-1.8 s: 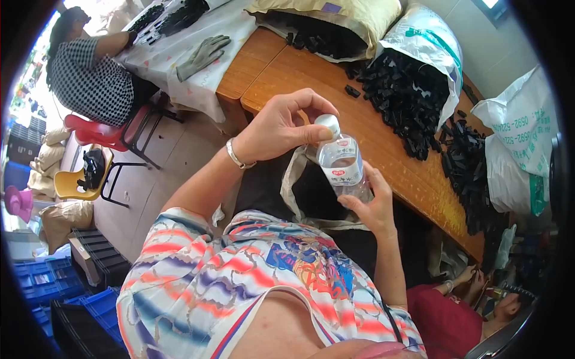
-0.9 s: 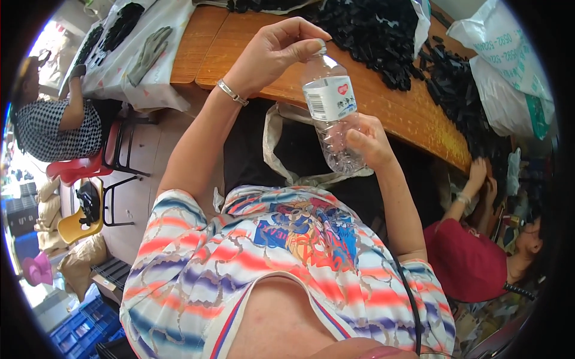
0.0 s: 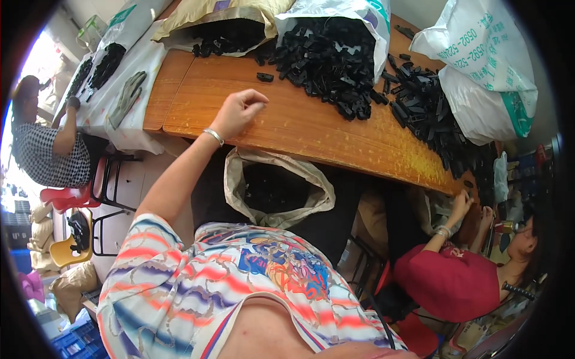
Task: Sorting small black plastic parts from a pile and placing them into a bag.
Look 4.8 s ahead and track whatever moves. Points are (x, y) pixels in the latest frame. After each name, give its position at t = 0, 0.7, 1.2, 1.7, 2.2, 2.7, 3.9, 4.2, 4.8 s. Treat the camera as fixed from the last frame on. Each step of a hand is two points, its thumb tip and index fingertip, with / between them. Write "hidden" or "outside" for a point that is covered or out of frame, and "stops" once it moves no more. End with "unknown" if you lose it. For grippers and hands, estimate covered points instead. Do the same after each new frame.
small black plastic piece: (265, 77) (270, 84) (270, 92) stops
bunch of black plastic buckle frames: (223, 42) (223, 42) (223, 42) (242, 41) (237, 64) (232, 63) (218, 68) (222, 68) (209, 80)
left hand: (262, 104)/(265, 102) (272, 88)/(271, 80) (252, 64)/(249, 55) (263, 20)/(254, 4) (263, 50)/(255, 49) (234, 13)/(227, 10) (232, 26)/(236, 21) (244, 37)/(241, 28) (233, 56)/(240, 50)
right hand: (344, 254)/(349, 253) (349, 132)/(349, 122) (336, 110)/(334, 95) (335, 116)/(332, 99) (338, 115)/(334, 99) (343, 121)/(336, 102) (338, 119)/(330, 100) (338, 115)/(331, 96) (331, 109)/(328, 94)

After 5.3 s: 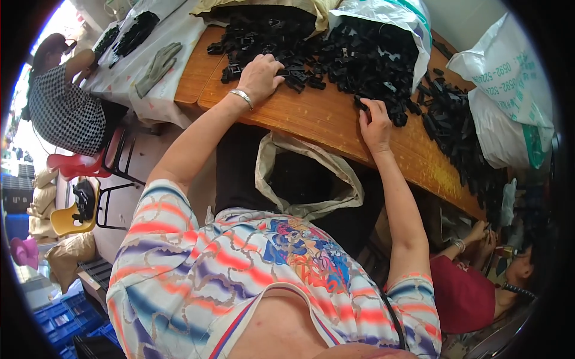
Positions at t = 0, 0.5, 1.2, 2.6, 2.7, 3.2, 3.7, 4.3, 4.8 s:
black plastic buckle frame: (280, 74) (326, 113) (323, 115) hidden hidden hidden hidden hidden hidden
black plastic buckle insert: (361, 105) (352, 121) (334, 117) hidden hidden hidden hidden hidden hidden
black plastic buckle frame: hidden hidden hidden (297, 89) (301, 91) (319, 114) (335, 126) (330, 123) (329, 122)
black plastic buckle insert: hidden hidden hidden hidden hidden (361, 112) (355, 122) (338, 124) (331, 122)
left hand: (281, 78)/(281, 68) (324, 119)/(328, 102) (322, 120)/(321, 110) (291, 89)/(294, 87) (297, 93)/(300, 91) (318, 120)/(320, 100) (325, 127)/(334, 117) (328, 128)/(332, 119) (313, 123)/(318, 109)
right hand: (362, 110)/(363, 98) (350, 129)/(358, 128) (334, 120)/(334, 110) (311, 174)/(309, 163) (334, 144)/(332, 140) (360, 113)/(366, 106) (353, 127)/(357, 118) (339, 130)/(338, 117) (338, 131)/(337, 117)

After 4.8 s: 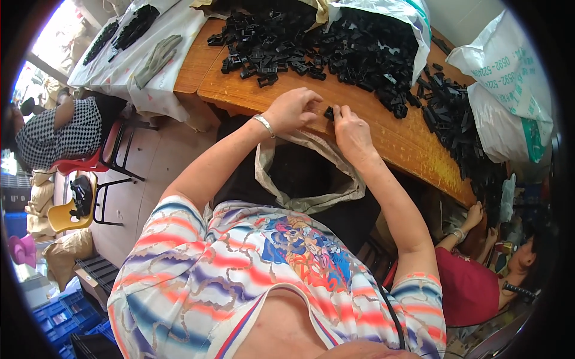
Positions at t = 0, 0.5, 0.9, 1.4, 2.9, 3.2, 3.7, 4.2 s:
black plastic buckle frame: (330, 113) (311, 151) hidden hidden hidden hidden hidden hidden
black plastic buckle insert: (332, 114) (313, 152) hidden hidden hidden hidden hidden hidden
black plastic buckle frame: (268, 81) (271, 78) (290, 89) (309, 101) hidden hidden hidden hidden
black plastic buckle insert: hidden hidden (321, 77) (335, 91) hidden hidden hidden hidden
black plastic buckle frame: hidden hidden hidden hidden (273, 75) (296, 89) (310, 93) (309, 100)
black plastic buckle insert: hidden hidden hidden hidden hidden (359, 81) (353, 91) (322, 101)
left hand: (314, 114)/(319, 100) (271, 84)/(267, 71) (285, 94)/(283, 86) (301, 105)/(302, 90) (271, 78)/(270, 70) (294, 93)/(292, 88) (306, 96)/(322, 85) (303, 105)/(306, 94)
right hand: (339, 123)/(338, 108) (316, 159)/(314, 143) (320, 85)/(321, 77) (324, 90)/(333, 84) (308, 157)/(309, 147) (351, 82)/(357, 74) (353, 96)/(355, 86) (325, 106)/(326, 97)

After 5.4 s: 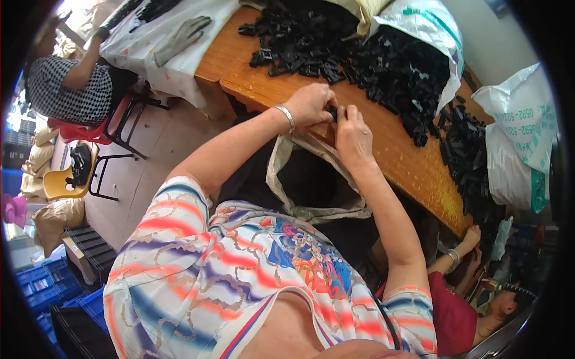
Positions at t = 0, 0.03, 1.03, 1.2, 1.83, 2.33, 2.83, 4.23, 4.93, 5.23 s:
black plastic buckle frame: hidden hidden (331, 104) (331, 108) (333, 107) (326, 105) (325, 138) hidden hidden hidden
black plastic buckle insert: hidden hidden (374, 88) (369, 95) (369, 108) (334, 107) (327, 140) hidden hidden hidden
black plastic buckle frame: hidden hidden hidden hidden hidden hidden (335, 79) (325, 88) (333, 107) (331, 108)
black plastic buckle insert: hidden hidden hidden hidden hidden hidden hidden (375, 93) (368, 112) (366, 116)
left hand: (329, 118)/(330, 105) (330, 119)/(331, 106) (328, 109)/(331, 96) (325, 110)/(329, 97) (323, 109)/(326, 99) (323, 111)/(326, 100) (324, 87)/(335, 77) (327, 94)/(319, 86) (328, 112)/(334, 101) (323, 111)/(327, 96)
right hand: (341, 122)/(341, 108) (342, 121)/(341, 108) (368, 95)/(372, 89) (365, 106)/(366, 100) (368, 111)/(367, 101) (333, 111)/(333, 101) (330, 147)/(329, 133) (374, 90)/(378, 94) (370, 112)/(371, 109) (366, 121)/(371, 113)

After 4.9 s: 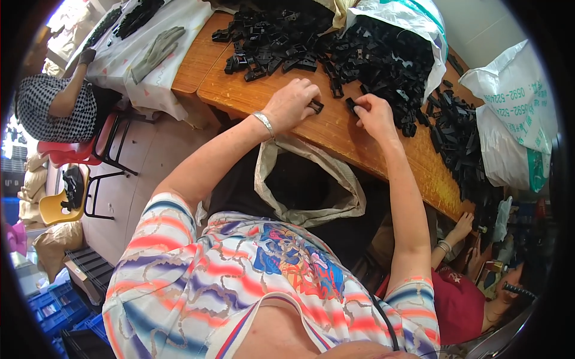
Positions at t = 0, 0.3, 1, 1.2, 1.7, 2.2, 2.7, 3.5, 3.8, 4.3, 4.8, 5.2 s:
black plastic buckle insert: (352, 107) (351, 112) (318, 112) (318, 114) hidden hidden hidden hidden hidden hidden hidden hidden
black plastic buckle frame: hidden hidden hidden hidden (332, 92) (319, 108) (322, 107) (318, 107) (308, 153) hidden hidden hidden
black plastic buckle insert: hidden hidden hidden hidden hidden (364, 94) (347, 110) (323, 108) (311, 154) hidden hidden hidden
black plastic buckle frame: hidden hidden hidden hidden hidden hidden hidden hidden (310, 66) (318, 101) (326, 117) (329, 114)
black plastic buckle insert: hidden hidden hidden hidden hidden hidden hidden hidden hidden hidden (354, 83) (341, 111)
left hand: (311, 112)/(315, 99) (305, 111)/(308, 95) (308, 115)/(307, 104) (305, 109)/(308, 104) (326, 94)/(334, 86) (314, 114)/(317, 99) (313, 110)/(313, 99) (313, 109)/(315, 102) (299, 74)/(309, 68) (313, 95)/(310, 93) (320, 124)/(326, 107) (319, 113)/(328, 101)
right hand: (355, 107)/(356, 103) (351, 116)/(355, 108) (320, 119)/(319, 106) (324, 121)/(322, 103) (356, 116)/(357, 112) (364, 97)/(370, 93) (346, 113)/(350, 103) (326, 115)/(327, 100) (315, 162)/(316, 148) (355, 87)/(353, 80) (351, 87)/(358, 81) (341, 114)/(344, 106)

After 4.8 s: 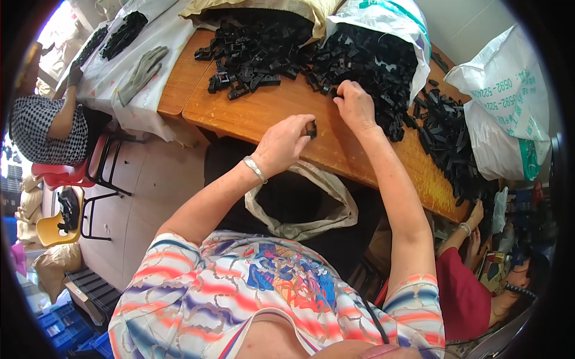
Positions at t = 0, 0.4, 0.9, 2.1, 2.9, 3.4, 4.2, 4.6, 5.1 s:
black plastic buckle insert: (338, 92) (326, 122) (321, 123) hidden hidden hidden hidden hidden hidden
black plastic buckle frame: hidden hidden hidden (275, 87) (307, 114) (308, 111) hidden hidden hidden
black plastic buckle insert: hidden hidden hidden hidden (332, 113) (318, 113) hidden hidden hidden
black plastic buckle frame: hidden hidden hidden hidden (260, 88) (260, 88) (269, 90) (291, 103) (302, 118)
black plastic buckle insert: hidden hidden hidden hidden hidden hidden hidden (340, 94) (331, 111)
left hand: (306, 137)/(310, 119) (305, 125)/(313, 113) (306, 127)/(307, 116) (268, 79)/(269, 79) (300, 113)/(310, 103) (305, 118)/(305, 105) (268, 91)/(269, 82) (290, 100)/(285, 99) (291, 113)/(303, 104)
right hand: (335, 96)/(342, 90) (327, 125)/(329, 116) (320, 127)/(321, 116) (325, 153)/(322, 146) (331, 116)/(335, 108) (316, 116)/(317, 107) (299, 182)/(296, 171) (340, 98)/(339, 87) (331, 109)/(334, 107)

